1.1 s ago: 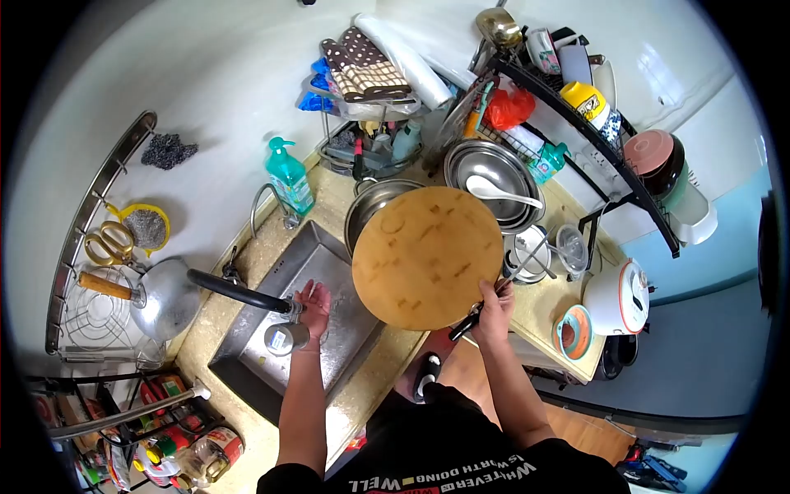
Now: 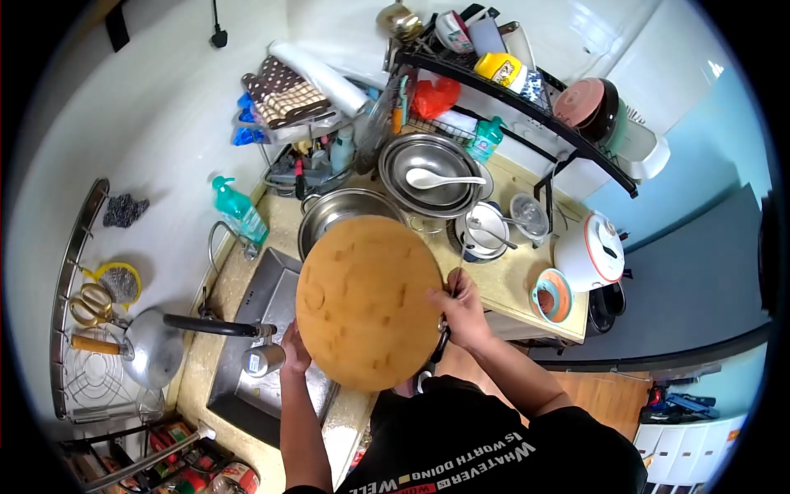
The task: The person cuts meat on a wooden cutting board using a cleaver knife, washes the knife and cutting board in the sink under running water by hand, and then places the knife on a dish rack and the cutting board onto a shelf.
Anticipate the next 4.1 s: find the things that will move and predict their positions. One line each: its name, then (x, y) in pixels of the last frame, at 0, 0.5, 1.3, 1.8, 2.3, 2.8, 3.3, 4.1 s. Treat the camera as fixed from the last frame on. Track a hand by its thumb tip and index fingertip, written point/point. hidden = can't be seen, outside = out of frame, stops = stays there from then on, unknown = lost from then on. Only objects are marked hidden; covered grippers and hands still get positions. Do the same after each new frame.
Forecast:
round wooden cutting board: (369, 301) (372, 285) (350, 247) (340, 238) stops
black cleaver knife: (449, 311) (458, 278) (376, 296) (302, 349) (276, 346) (268, 352) (310, 348) (340, 334)
left hand: (294, 322)/(310, 313) (320, 325)/(323, 309) (294, 286)/(309, 296) (283, 340)/(276, 332) (273, 337)/(253, 337) (272, 351)/(286, 347) (275, 343)/(286, 338) (272, 336)/(277, 333)
right hand: (429, 294)/(438, 283) (430, 295)/(437, 295) (396, 341)/(397, 327) (300, 350)/(302, 352) (290, 355)/(292, 361) (299, 363)/(299, 356) (324, 359)/(326, 356) (373, 358)/(378, 351)

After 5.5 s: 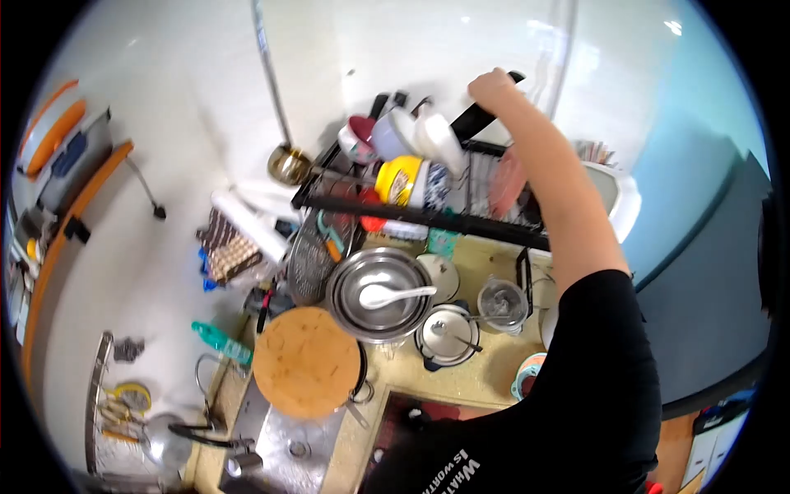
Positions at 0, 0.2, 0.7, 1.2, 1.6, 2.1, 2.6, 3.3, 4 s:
round wooden cutting board: (306, 362) (306, 362) (306, 362) (307, 363) (303, 359) (308, 408) (331, 480) outside hidden

